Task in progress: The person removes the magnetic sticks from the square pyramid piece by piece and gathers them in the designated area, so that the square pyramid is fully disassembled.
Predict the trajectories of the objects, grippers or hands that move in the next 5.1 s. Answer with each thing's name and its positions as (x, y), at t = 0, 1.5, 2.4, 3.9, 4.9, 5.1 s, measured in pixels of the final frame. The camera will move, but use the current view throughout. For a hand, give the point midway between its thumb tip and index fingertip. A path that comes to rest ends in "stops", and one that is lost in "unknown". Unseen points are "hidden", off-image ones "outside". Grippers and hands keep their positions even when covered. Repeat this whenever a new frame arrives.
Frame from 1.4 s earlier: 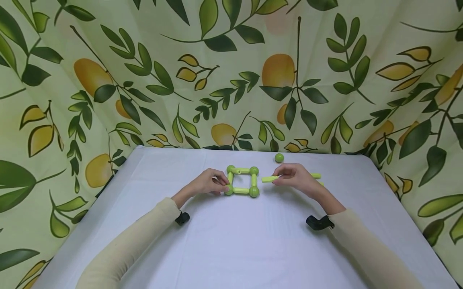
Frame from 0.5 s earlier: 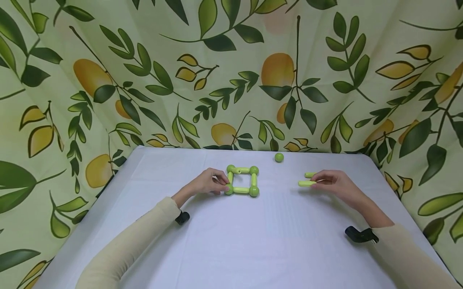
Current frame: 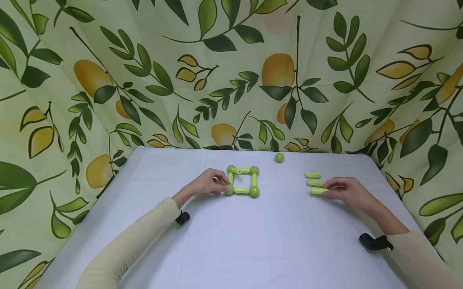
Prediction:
left hand: (231, 189) (231, 189) (230, 186) (234, 166) stops
right hand: (328, 193) (325, 185) (280, 174) (241, 173) (242, 172) (244, 170)

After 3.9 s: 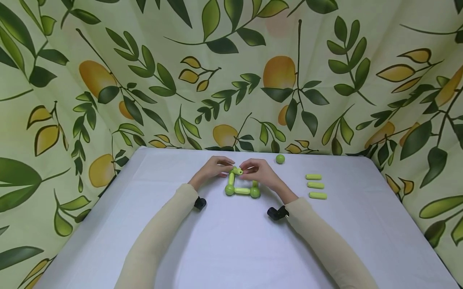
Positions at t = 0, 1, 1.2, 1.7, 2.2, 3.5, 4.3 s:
light green magnetic stick: (237, 171) (238, 171) (240, 171) (261, 169) (282, 171) (322, 194) (320, 204)
right hand: (242, 173) (243, 172) (245, 171) (267, 171) (287, 173) (330, 196) (328, 207)

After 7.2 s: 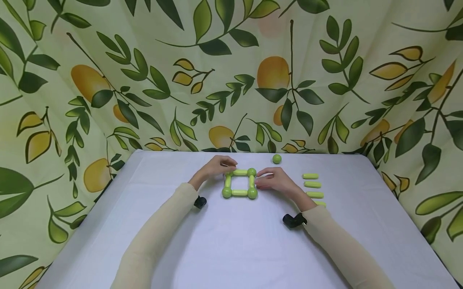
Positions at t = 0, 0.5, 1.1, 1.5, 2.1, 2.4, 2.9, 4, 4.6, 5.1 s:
light green magnetic stick: (252, 181) (252, 181) (252, 181) (252, 182) (252, 181) (252, 180) (255, 176) (276, 175) (301, 175) (325, 175)
left hand: (238, 168) (250, 170) (253, 172) (253, 172) (253, 172) (253, 172) (252, 172) (241, 174) stops
right hand: (258, 181) (255, 182) (255, 183) (255, 183) (255, 184) (255, 184) (258, 182) (279, 179) (307, 178) (330, 177)

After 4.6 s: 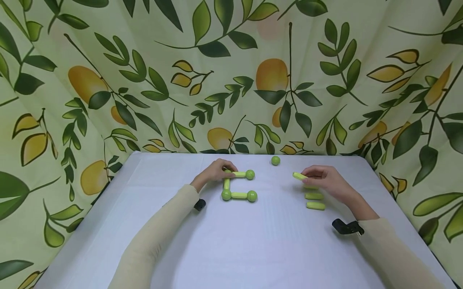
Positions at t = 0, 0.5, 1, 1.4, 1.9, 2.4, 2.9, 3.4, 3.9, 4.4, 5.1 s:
light green magnetic stick: (300, 177) (323, 177) (331, 177) (334, 179) (337, 179) stops
right hand: (306, 179) (328, 178) (336, 179) (338, 180) (342, 180) (342, 180) (344, 170) (322, 166) (288, 168) (267, 173) (252, 177)

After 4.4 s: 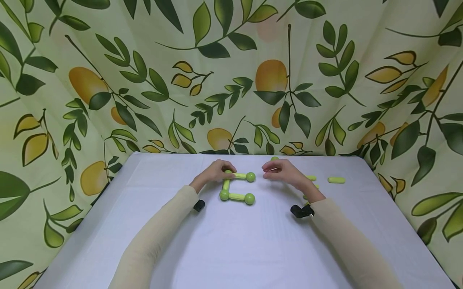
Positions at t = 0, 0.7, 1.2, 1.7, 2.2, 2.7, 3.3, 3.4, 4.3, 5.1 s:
green magnetic ball: (250, 177) (250, 177) (250, 176) (251, 178) (259, 174) (267, 174) (277, 172) (278, 171) (279, 170) (273, 171)
right hand: (266, 173) (252, 178) (249, 179) (249, 180) (257, 175) (266, 173) (277, 171) (278, 171) (281, 171) (275, 171)

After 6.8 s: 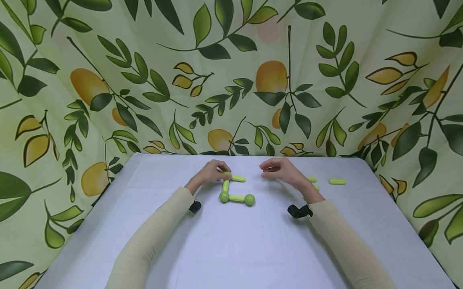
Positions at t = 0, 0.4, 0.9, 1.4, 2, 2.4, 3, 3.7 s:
light green magnetic stick: (238, 178) (238, 178) (238, 178) (237, 177) (237, 177) (238, 177) (250, 174) (264, 174)
right hand: (264, 172) (255, 176) (247, 177) (242, 178) (240, 178) (241, 178) (253, 176) (268, 175)

